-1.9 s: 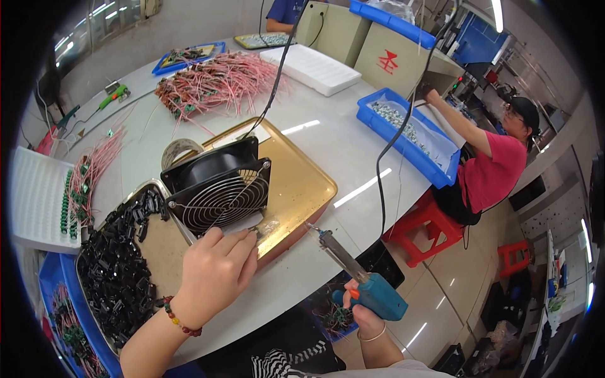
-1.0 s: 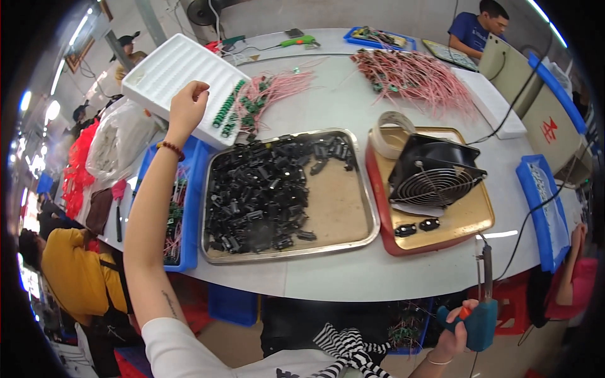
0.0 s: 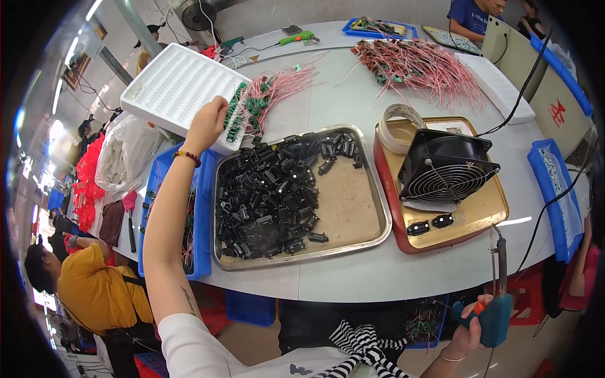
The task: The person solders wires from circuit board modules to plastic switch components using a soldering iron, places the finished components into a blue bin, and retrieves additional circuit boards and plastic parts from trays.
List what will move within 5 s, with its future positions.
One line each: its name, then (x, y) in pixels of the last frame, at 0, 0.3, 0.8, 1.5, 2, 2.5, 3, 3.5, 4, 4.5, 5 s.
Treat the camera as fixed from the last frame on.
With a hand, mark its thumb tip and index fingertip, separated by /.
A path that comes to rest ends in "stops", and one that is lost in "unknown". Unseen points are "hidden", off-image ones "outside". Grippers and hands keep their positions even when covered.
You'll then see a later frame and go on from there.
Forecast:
green circuit module with pink wires and round disc: (227, 112) (282, 152) (188, 73) (201, 90) (299, 147) (339, 185) (334, 177) (333, 176) (336, 173) stops
left hand: (226, 109)/(224, 106) (287, 146)/(281, 146) (197, 70)/(200, 73) (194, 77)/(190, 83) (281, 141)/(281, 137) (316, 168)/(310, 164) (250, 119)/(248, 118) (269, 144)/(274, 141) (279, 128)/(278, 125) (279, 130)/(286, 128) (288, 138)/(289, 140)

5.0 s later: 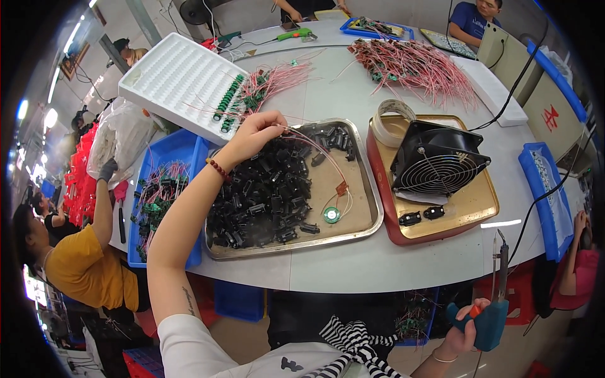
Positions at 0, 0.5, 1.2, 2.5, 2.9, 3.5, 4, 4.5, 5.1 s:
green circuit module with pink wires and round disc: (330, 166) (328, 167) (324, 161) (319, 163) (319, 163) (333, 184) (358, 193) (354, 182) (365, 211)
left hand: (282, 129)/(283, 131) (282, 129)/(282, 125) (273, 118)/(279, 118) (265, 84)/(261, 84) (269, 84)/(258, 54) (339, 184)/(341, 175) (355, 198)/(361, 193) (369, 200)/(369, 171) (390, 225)/(391, 221)

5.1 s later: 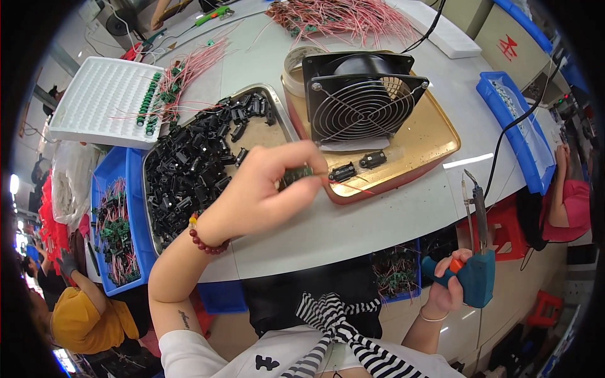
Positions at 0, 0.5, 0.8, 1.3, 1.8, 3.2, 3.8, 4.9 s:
teal soldering gun: (480, 262) (449, 259) (439, 257) (436, 257) (428, 261) (440, 254) (441, 254) (432, 259)
green circuit module with pink wires and round disc: (297, 175) (311, 168) (309, 180) (312, 172) (317, 174) (322, 172) (324, 171) (324, 176)
left hand: (314, 186)/(316, 180) (333, 163)/(324, 166) (337, 179)/(336, 181) (331, 165)/(323, 168) (332, 164)/(326, 164) (333, 165)/(327, 164) (333, 164)/(327, 165) (313, 168)/(310, 161)
right hand: (452, 280)/(464, 252) (421, 281)/(434, 246) (411, 280)/(422, 248) (408, 275)/(417, 248) (400, 273)/(404, 263) (410, 279)/(418, 245) (410, 280)/(418, 245) (403, 279)/(412, 256)

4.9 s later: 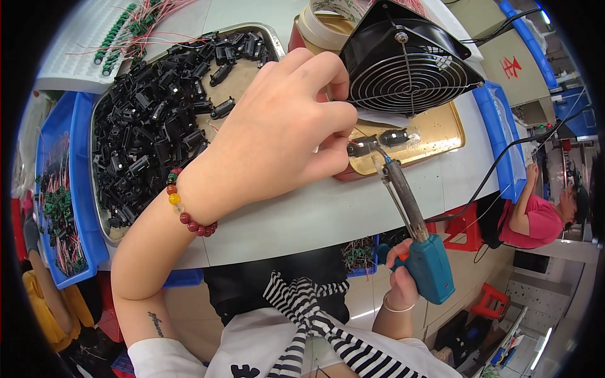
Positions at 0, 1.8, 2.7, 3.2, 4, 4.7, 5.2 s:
teal soldering gun: (426, 251) (439, 247) (445, 246) (452, 236) (445, 239) (445, 255) (448, 254)
green circuit module with pink wires and round disc: (321, 145) (333, 142) (369, 110) hidden (54, 156) hidden hidden
black plastic switch: (362, 146) (362, 146) (79, 163) hidden hidden hidden hidden
left hand: (327, 136)/(329, 127) (327, 143)/(325, 133) (390, 130)/(357, 118) unknown
right hand: (398, 269)/(403, 245) (411, 268)/(418, 233) (418, 271)/(429, 237) (428, 259)/(432, 225) (421, 262)/(427, 227) (414, 273)/(430, 238) (423, 270)/(433, 244)

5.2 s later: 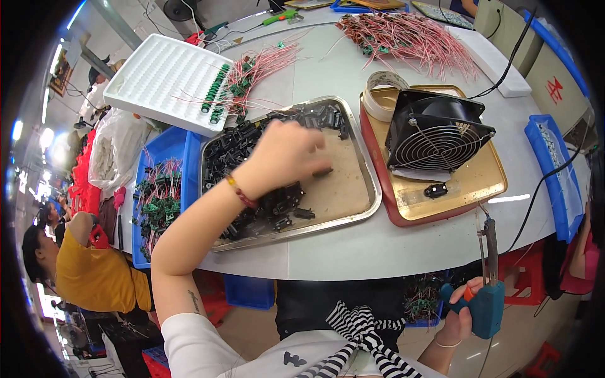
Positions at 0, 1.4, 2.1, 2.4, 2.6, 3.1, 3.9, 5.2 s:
teal soldering gun: (489, 294) (493, 300) (494, 303) (495, 299) (494, 300) (495, 299) (497, 299) (502, 294)
green circuit module with pink wires and round disc: hidden (228, 88) (199, 69) (196, 72) (207, 87) (240, 110) (300, 122) (290, 109)
left hand: (318, 156)/(311, 146) (232, 91)/(229, 99) (207, 65)/(210, 69) (182, 60)/(190, 61) (198, 70)/(203, 74) (238, 107)/(231, 112) (297, 114)/(291, 119) (223, 76)/(219, 71)

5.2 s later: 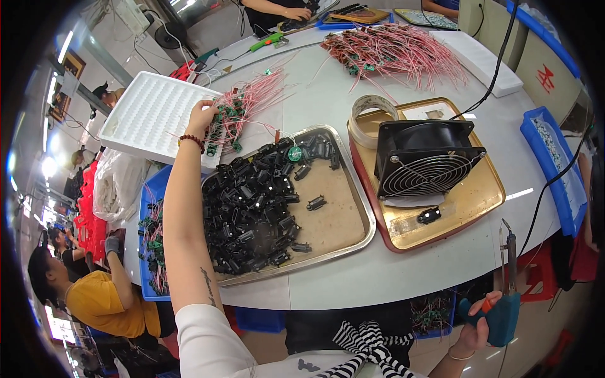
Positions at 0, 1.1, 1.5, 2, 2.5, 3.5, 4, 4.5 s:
left hand: (216, 110)/(212, 105) (233, 118)/(234, 117) (228, 107)/(228, 106) (227, 107)/(227, 106) (237, 112)/(237, 111) (228, 120)/(227, 119) (231, 118)/(228, 118) (223, 121)/(223, 117)

